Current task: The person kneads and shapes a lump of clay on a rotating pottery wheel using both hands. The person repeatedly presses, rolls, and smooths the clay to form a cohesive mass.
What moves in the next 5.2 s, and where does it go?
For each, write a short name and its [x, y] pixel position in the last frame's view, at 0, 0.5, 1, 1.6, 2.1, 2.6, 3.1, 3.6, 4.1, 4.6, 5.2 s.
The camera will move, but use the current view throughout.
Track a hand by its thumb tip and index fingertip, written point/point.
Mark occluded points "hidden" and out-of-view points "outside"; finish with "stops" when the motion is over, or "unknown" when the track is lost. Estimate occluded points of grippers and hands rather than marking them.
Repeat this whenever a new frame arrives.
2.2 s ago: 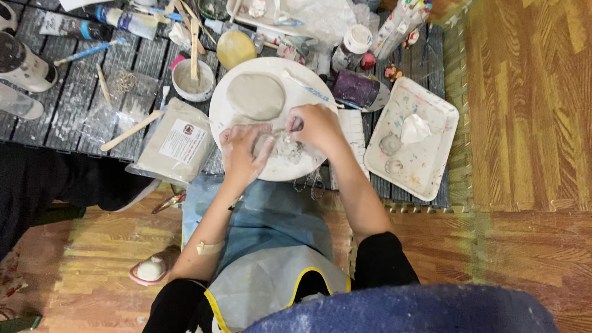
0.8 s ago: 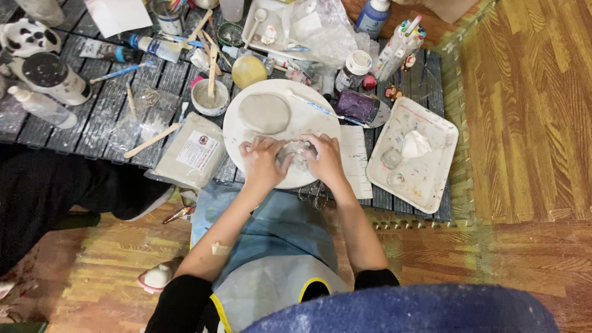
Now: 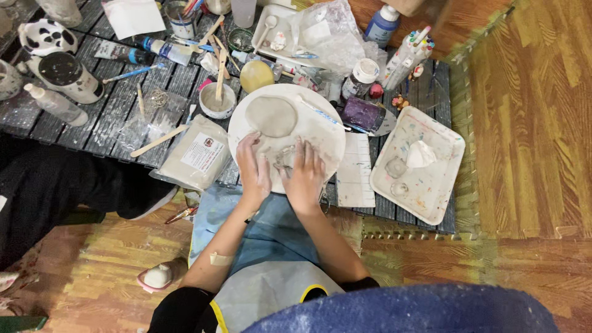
crumbly gray clay lump: [284, 157] [288, 157] [287, 156] [292, 163] [300, 153] [296, 156] [296, 160] [298, 157] [293, 157] [285, 157] [288, 155]
left hand: [267, 154]/[259, 132] [269, 151]/[263, 132] [266, 154]/[265, 139] [290, 168]/[288, 148] [293, 166]/[287, 149] [292, 163]/[282, 144] [283, 173]/[284, 153] [280, 169]/[289, 149] [277, 163]/[278, 149] [281, 169]/[275, 137] [277, 157]/[280, 141]
right hand: [279, 167]/[300, 137] [291, 161]/[288, 147] [293, 159]/[298, 136] [299, 168]/[295, 151] [306, 167]/[300, 145] [296, 167]/[313, 133] [301, 175]/[305, 155] [306, 163]/[302, 151] [306, 170]/[308, 153] [289, 169]/[291, 145] [291, 159]/[288, 145]

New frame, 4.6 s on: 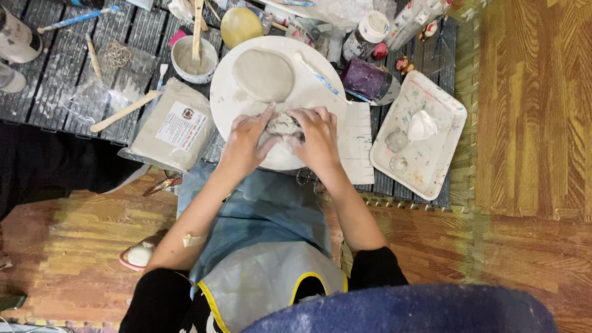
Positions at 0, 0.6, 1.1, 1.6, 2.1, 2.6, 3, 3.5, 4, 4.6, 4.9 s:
crumbly gray clay lump: [283, 127] [286, 124] [290, 125] [290, 127] [286, 122] [283, 123] [276, 126] [287, 130] [286, 129] [282, 146] [266, 145]
left hand: [279, 140]/[271, 104] [273, 126]/[277, 107] [278, 128]/[276, 110] [281, 126]/[282, 112] [277, 131]/[270, 105] [276, 121]/[278, 111] [266, 125]/[263, 108] [275, 129]/[268, 117] [276, 127]/[266, 118] [279, 156]/[276, 138] [255, 145]/[256, 135]
right hand: [287, 140]/[289, 112] [290, 128]/[285, 112] [294, 130]/[300, 116] [297, 125]/[296, 116] [290, 120]/[290, 110] [291, 121]/[288, 112] [280, 127]/[279, 114] [315, 122]/[309, 101] [307, 136]/[307, 128] [293, 151]/[294, 137] [263, 148]/[268, 134]

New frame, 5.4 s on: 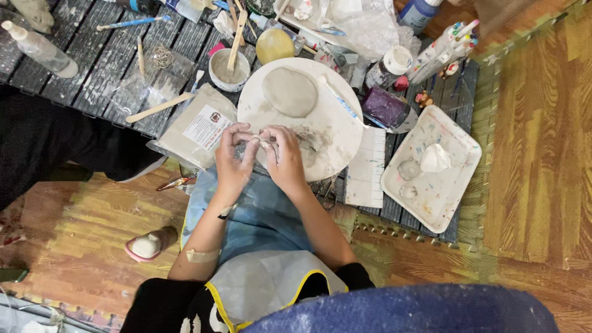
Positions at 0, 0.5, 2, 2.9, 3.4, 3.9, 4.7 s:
crumbly gray clay lump: [260, 141] [271, 147] [278, 151] stops
left hand: [256, 143]/[248, 129] [259, 147]/[258, 141] [275, 155]/[270, 143] [278, 154]/[269, 135] [275, 149]/[267, 133] [274, 154]/[270, 140] [274, 150]/[272, 143]
right hand: [266, 144]/[267, 132] [274, 153]/[276, 142] [283, 152]/[283, 144] [287, 151]/[288, 139] [292, 148]/[289, 136] [287, 149]/[285, 142] [279, 153]/[283, 141]

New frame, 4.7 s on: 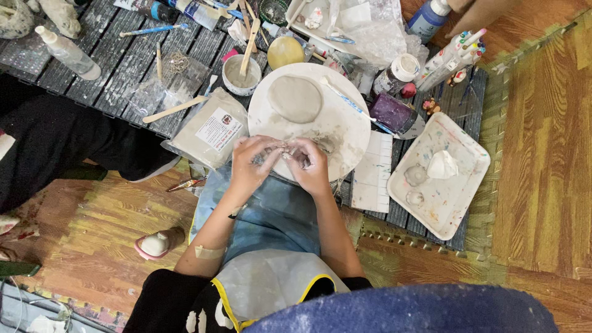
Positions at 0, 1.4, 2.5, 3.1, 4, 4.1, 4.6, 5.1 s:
crumbly gray clay lump: [288, 151] [292, 148] [324, 145] [300, 144] [311, 145] [312, 145] [318, 144] [313, 142]
left hand: [281, 152]/[279, 144] [285, 152]/[285, 147] [286, 151]/[288, 134] [296, 151]/[295, 129] [305, 162]/[305, 145] [305, 161]/[305, 143] [303, 169]/[299, 143] [290, 155]/[286, 133]
right hand: [286, 156]/[291, 144] [294, 151]/[299, 144] [345, 141]/[346, 131] [310, 150]/[313, 132] [317, 158]/[326, 133] [316, 158]/[326, 133] [317, 145]/[319, 133] [311, 150]/[327, 122]

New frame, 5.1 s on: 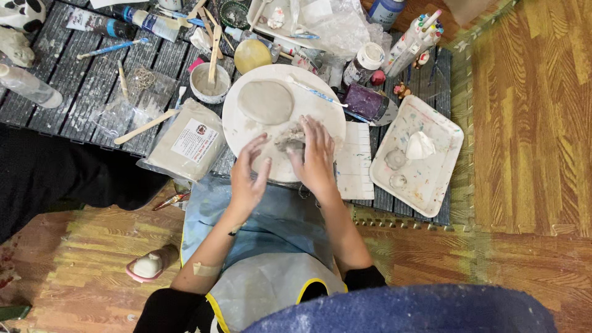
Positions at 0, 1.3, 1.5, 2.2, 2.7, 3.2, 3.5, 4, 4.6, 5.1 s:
crumbly gray clay lump: [290, 143] [290, 143] [277, 139] [295, 155] [299, 151] [294, 150] [301, 151] [304, 150] [297, 148] [294, 151]
left hand: [269, 159]/[262, 138] [262, 146]/[252, 129] [262, 150]/[255, 128] [266, 148]/[261, 128] [269, 150]/[263, 129] [274, 151]/[268, 130] [296, 163]/[296, 138] [295, 156]/[296, 140] [291, 149]/[289, 141] [292, 156]/[284, 146]
right hand: [290, 151]/[302, 122] [289, 153]/[301, 125] [274, 144]/[283, 128] [286, 161]/[298, 157] [288, 158]/[311, 137] [299, 161]/[307, 142] [308, 157]/[308, 141] [312, 161]/[311, 134] [304, 153]/[301, 140] [301, 157]/[300, 140]

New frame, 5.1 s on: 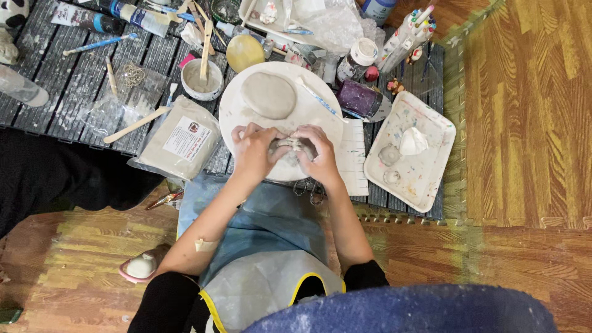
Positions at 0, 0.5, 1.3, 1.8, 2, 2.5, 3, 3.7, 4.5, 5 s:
left hand: [289, 150]/[281, 139] [285, 148]/[280, 137] [283, 147]/[278, 138] [288, 156]/[281, 132] [292, 149]/[284, 136] [289, 146]/[281, 140] [277, 146]/[282, 135] [289, 152]/[283, 142] [285, 149]/[280, 135] [280, 152]/[283, 131]
right hand: [298, 150]/[297, 133] [298, 149]/[298, 147] [295, 147]/[292, 141] [307, 141]/[308, 130] [305, 141]/[303, 133] [309, 140]/[308, 127] [292, 146]/[297, 141] [295, 145]/[294, 128] [291, 142]/[292, 131] [290, 147]/[291, 134]

